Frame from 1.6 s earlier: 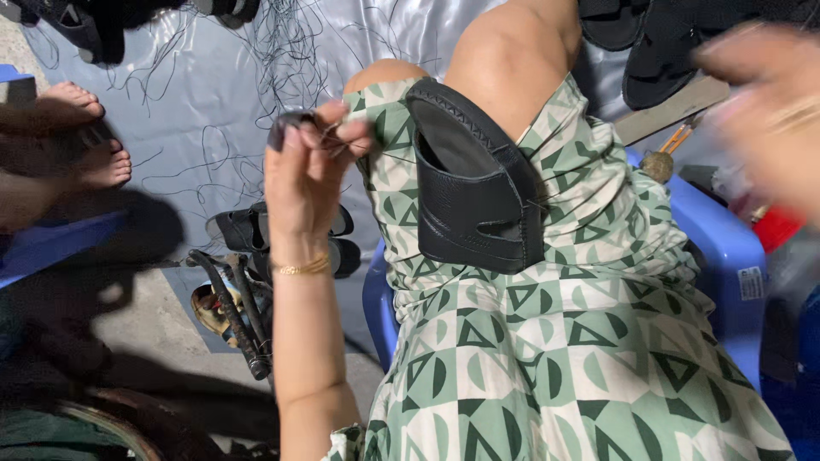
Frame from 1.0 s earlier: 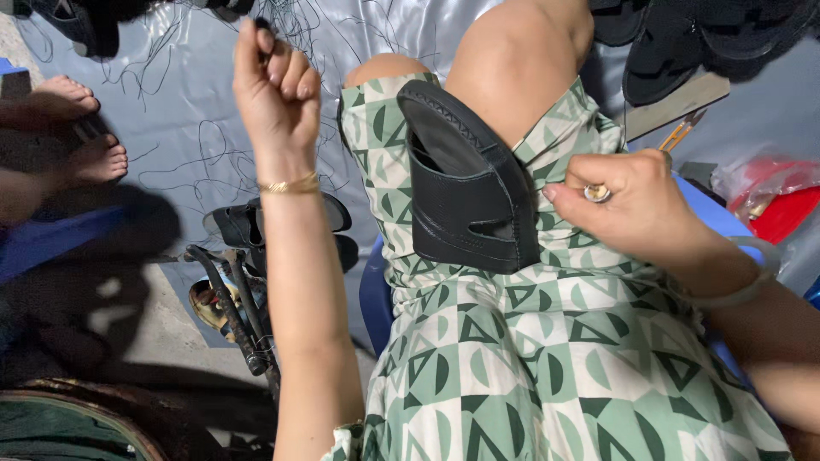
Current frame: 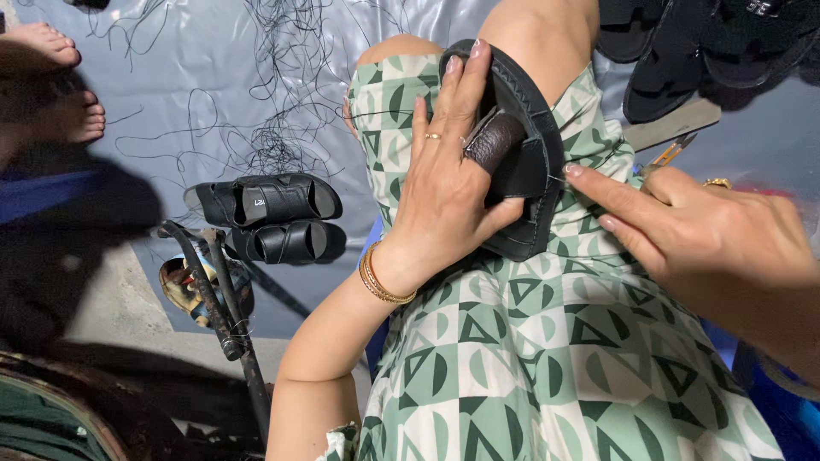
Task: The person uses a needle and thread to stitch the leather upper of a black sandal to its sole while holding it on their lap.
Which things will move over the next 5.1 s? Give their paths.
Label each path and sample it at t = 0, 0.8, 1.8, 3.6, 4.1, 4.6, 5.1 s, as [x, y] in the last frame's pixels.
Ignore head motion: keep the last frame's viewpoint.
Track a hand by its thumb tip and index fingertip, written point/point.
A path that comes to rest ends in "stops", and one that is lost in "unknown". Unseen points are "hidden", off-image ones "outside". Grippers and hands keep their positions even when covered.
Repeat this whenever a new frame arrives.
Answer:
wooden-handled stitching needle (awl): [621, 195] [582, 202] [576, 209] [815, 165] [612, 149] [680, 123] [613, 182]
black stitching thread: [384, 115] [384, 115] hidden [380, 52] [385, 81] [389, 105] [383, 99]
left hand: [521, 196]/[511, 143] [542, 209]/[523, 141] [502, 150]/[521, 112] outside/[321, 28] outside [353, 98]/[293, 24] [506, 206]/[487, 159]
right hand: [609, 219]/[580, 170] [569, 219]/[580, 182] [564, 216]/[575, 166] outside/[757, 45] [570, 140]/[580, 165] [641, 135]/[629, 90] [616, 210]/[573, 166]

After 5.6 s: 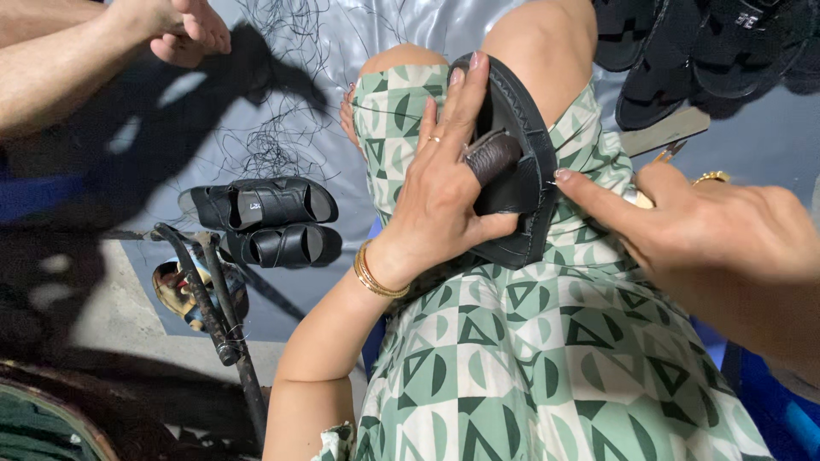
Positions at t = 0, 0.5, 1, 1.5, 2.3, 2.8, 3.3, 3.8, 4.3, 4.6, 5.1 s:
black leather sandal: [506, 166] [533, 171] [416, 145] [410, 144] [558, 177] [502, 178] [496, 173] stops
wooden-handled stitching needle (awl): [628, 196] hidden hidden hidden [678, 217] [658, 210] [640, 204] [625, 199] [672, 179] [661, 186] [626, 180]
black stitching thread: [387, 114] hidden hidden hidden hidden hidden [456, 160] [446, 147] [393, 93] [401, 84] [383, 83]
left hand: [510, 220]/[499, 176] [554, 209]/[504, 64] outside outside [555, 156]/[656, 128] [488, 147]/[493, 129] [432, 160]/[419, 163] [422, 140]/[407, 151] [252, 67]/[283, 88] outside/[287, 16] outside/[290, 22]
right hand: [607, 233]/[571, 180] [598, 208]/[584, 180] [636, 221]/[585, 178] [629, 244]/[580, 180] [649, 232]/[630, 181] [676, 235]/[667, 226] [591, 190]/[597, 184] [608, 183]/[607, 179] [634, 163]/[626, 119] [616, 184]/[619, 218] [583, 172]/[591, 180]

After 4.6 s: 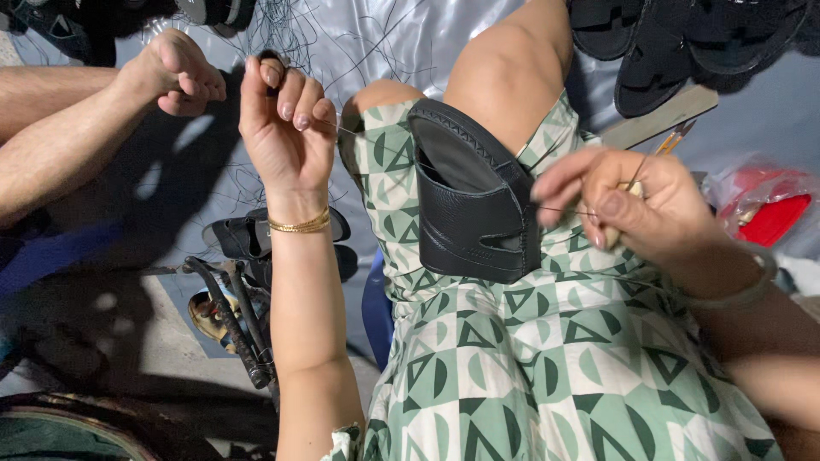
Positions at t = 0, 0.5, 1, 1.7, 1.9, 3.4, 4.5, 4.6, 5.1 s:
black leather sandal: [475, 195] [475, 195] [487, 195] [492, 185] [487, 198] [484, 204] [479, 193] stops
wooden-handled stitching needle (awl): [625, 199] [597, 192] [605, 210] [577, 217] [558, 222] hidden [803, 123] [653, 186] [601, 230]
black stitching thread: [372, 138] [359, 136] [348, 188] [348, 188] hidden [611, 195] [348, 122] [369, 133] [387, 112]
left hand: [251, 65]/[272, 85] [257, 61]/[277, 84] [499, 245]/[484, 182] [511, 229]/[500, 188] [515, 250]/[492, 184] [472, 183]/[498, 162] [304, 123]/[307, 127] [335, 134]/[332, 140] [366, 161]/[366, 169]
right hand: [582, 200]/[592, 230] [555, 189]/[566, 194] [596, 240]/[551, 195] [563, 244]/[542, 193] [546, 236]/[547, 194] [756, 226]/[720, 173] [644, 158]/[642, 141] [622, 181]/[619, 155] [576, 228]/[570, 218]

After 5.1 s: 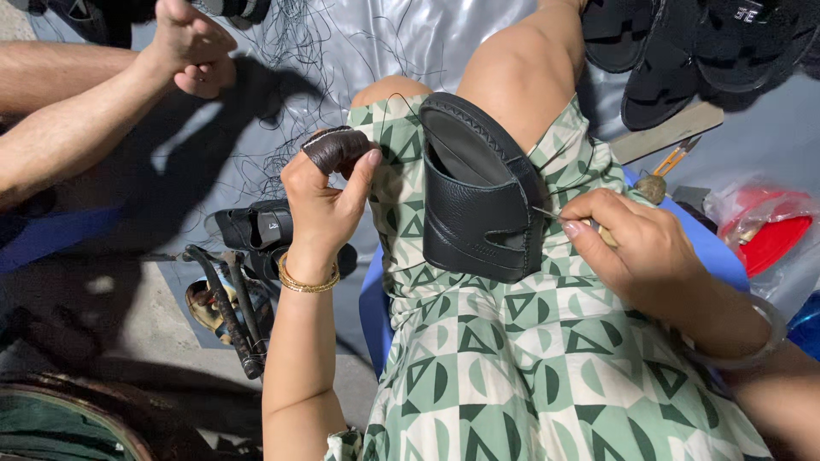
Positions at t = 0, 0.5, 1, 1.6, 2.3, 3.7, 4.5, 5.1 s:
black leather sandal: [482, 192] [482, 192] [482, 192] [482, 192] [482, 192] [480, 184] [481, 180] [464, 193]
wooden-handled stitching needle (awl): [600, 232] [603, 240] [610, 223] [608, 203] [604, 174] [592, 206] [544, 193] hidden
black stitching thread: [395, 102] [393, 104] [390, 109] [380, 140] [368, 126] [365, 150] [365, 150] hidden
left hand: [371, 149]/[371, 157] [369, 147]/[366, 159] [353, 146]/[352, 154] [335, 141]/[336, 145] [240, 36]/[261, 59] [483, 217]/[445, 200] [495, 216]/[479, 178] [400, 203]/[389, 189]
right hand: [575, 229]/[570, 218] [577, 239]/[568, 235] [582, 224]/[574, 216] [580, 115]/[580, 108] [548, 177]/[559, 192] [586, 224]/[541, 189] [548, 223]/[536, 183] [573, 228]/[548, 183]

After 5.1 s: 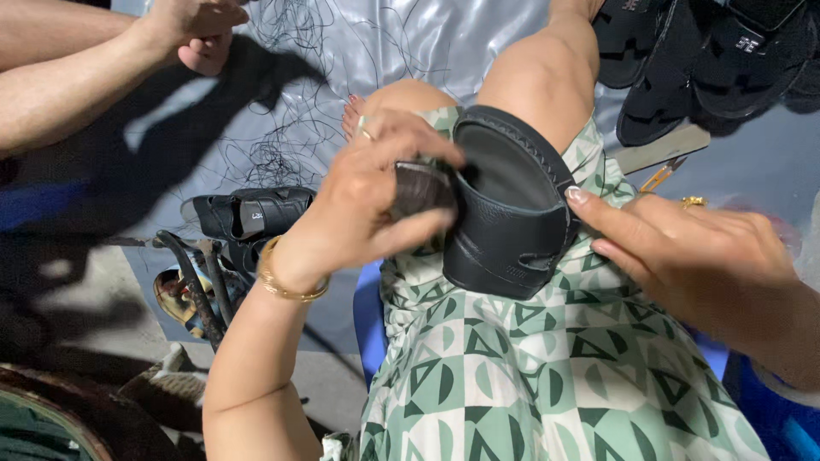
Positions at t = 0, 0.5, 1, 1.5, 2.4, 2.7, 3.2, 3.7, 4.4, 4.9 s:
wooden-handled stitching needle (awl): hidden hidden hidden [671, 214] [684, 199] [689, 192] [646, 257] [745, 161] [634, 231] [632, 226]
black stitching thread: hidden hidden hidden [590, 212] [444, 149] [395, 128] [398, 123] [400, 119] [387, 155] [387, 155]
left hand: [454, 213]/[440, 197] [499, 179]/[534, 187] [493, 183]/[487, 186] [443, 167]/[455, 127] [283, 102]/[307, 110] [273, 22]/[298, 46] outside/[305, 42] [315, 117]/[284, 86] [526, 243]/[516, 198] [529, 243]/[519, 202]
right hand: [605, 245]/[585, 198] [603, 253]/[584, 215] [732, 219]/[663, 185] [627, 225]/[624, 207] [702, 162]/[688, 116] [618, 200]/[616, 201] [663, 203]/[665, 232] [712, 171]/[708, 127] [661, 238]/[578, 200] [577, 234]/[584, 239]

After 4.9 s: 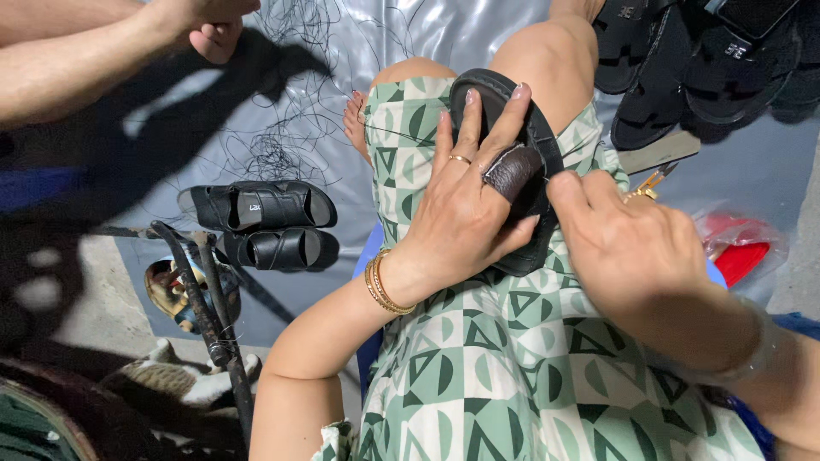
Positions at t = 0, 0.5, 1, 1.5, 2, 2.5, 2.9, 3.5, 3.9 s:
black leather sandal: [515, 173] [504, 178] [500, 164] [503, 173] [505, 165] stops
wooden-handled stitching needle (awl): [628, 199] [684, 210] [733, 220] [775, 229] [634, 212] [817, 112] [632, 180] [628, 202] [603, 140]
black stitching thread: [397, 134] [475, 154] [553, 173] [631, 192] [457, 156] [427, 118] [403, 88] [406, 91] [390, 97]
left hand: [529, 215]/[520, 172] [451, 154]/[413, 137] [509, 146]/[549, 122] [499, 155]/[499, 138] [443, 138]/[445, 116] [389, 90]/[382, 72] outside/[297, 23] outside [278, 3]/[295, 42]
right hand: [575, 208]/[582, 212] [588, 227]/[572, 173] [565, 225]/[566, 177] [745, 215]/[742, 214] [624, 194]/[591, 201] [627, 142]/[624, 140] [596, 190]/[572, 144] [574, 212]/[583, 212] [556, 141]/[571, 158]

